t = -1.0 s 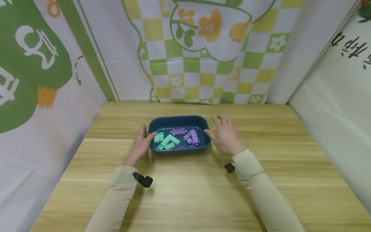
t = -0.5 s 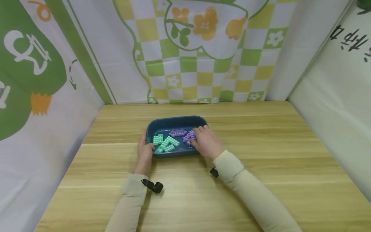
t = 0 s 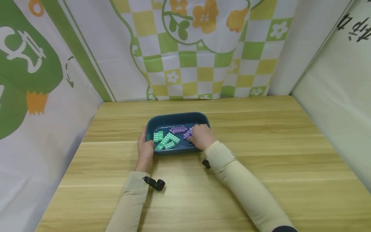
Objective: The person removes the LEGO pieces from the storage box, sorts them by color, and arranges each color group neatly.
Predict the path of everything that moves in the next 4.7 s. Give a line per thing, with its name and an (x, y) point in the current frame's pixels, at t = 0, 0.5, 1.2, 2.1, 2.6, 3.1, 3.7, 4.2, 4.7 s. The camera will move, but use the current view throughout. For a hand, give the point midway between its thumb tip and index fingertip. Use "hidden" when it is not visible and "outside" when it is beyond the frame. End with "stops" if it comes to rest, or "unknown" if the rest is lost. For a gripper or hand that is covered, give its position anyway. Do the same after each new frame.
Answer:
long purple LEGO piece: hidden hidden (223, 120) (228, 132) (228, 133) (228, 133) (229, 135) stops
right hand: (195, 139) (196, 134) (223, 121) (231, 134) (229, 138) (229, 138) (224, 127) (186, 129) (179, 128)

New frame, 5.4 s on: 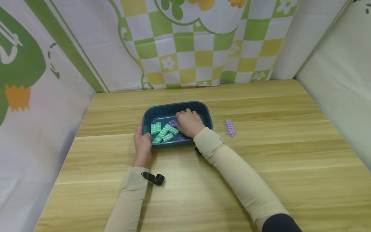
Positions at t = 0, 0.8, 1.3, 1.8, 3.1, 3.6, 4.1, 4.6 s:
long purple LEGO piece: (174, 123) (188, 105) (235, 105) (246, 111) (244, 122) (242, 122) (242, 123) (243, 126)
right hand: (180, 123) (192, 105) (238, 100) (245, 108) (243, 122) (242, 123) (242, 123) (243, 119)

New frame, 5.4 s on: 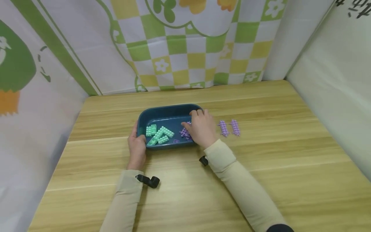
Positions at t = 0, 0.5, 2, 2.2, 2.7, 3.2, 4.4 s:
long purple LEGO piece: (185, 130) hidden (180, 120) (179, 120) (194, 110) (220, 107) (246, 123)
right hand: (190, 119) (186, 125) (186, 126) (185, 124) (197, 112) (223, 109) (248, 125)

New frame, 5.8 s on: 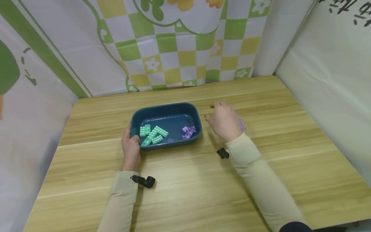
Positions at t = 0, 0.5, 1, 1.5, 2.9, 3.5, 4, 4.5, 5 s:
small purple LEGO piece: (185, 129) hidden hidden hidden (223, 136) (223, 138) stops
right hand: (212, 112) (184, 123) (185, 128) (185, 126) (223, 136) (223, 139) (223, 140) (223, 140) (212, 127)

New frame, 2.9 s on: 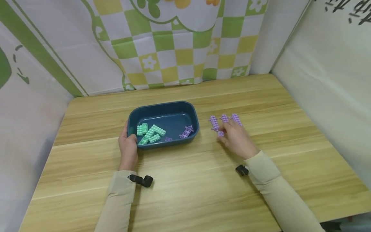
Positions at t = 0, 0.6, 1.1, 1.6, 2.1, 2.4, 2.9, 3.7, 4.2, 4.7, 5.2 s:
long purple LEGO piece: (187, 132) (187, 132) (187, 132) (187, 132) (187, 132) (187, 132) (185, 134) (177, 120) (205, 109) (240, 122) (240, 134)
right hand: (221, 135) (220, 138) (220, 139) (221, 138) (210, 125) (191, 125) (188, 131) (180, 121) (205, 109) (239, 122) (240, 134)

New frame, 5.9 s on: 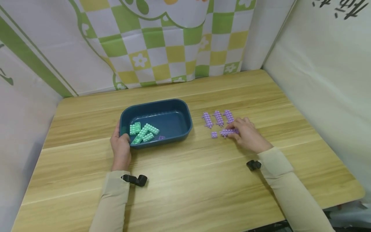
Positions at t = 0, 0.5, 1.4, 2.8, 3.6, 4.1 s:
small purple LEGO piece: (162, 137) (162, 137) (162, 137) hidden (201, 113) (240, 115)
right hand: (230, 133) (228, 134) (226, 124) (160, 132) (201, 114) (238, 115)

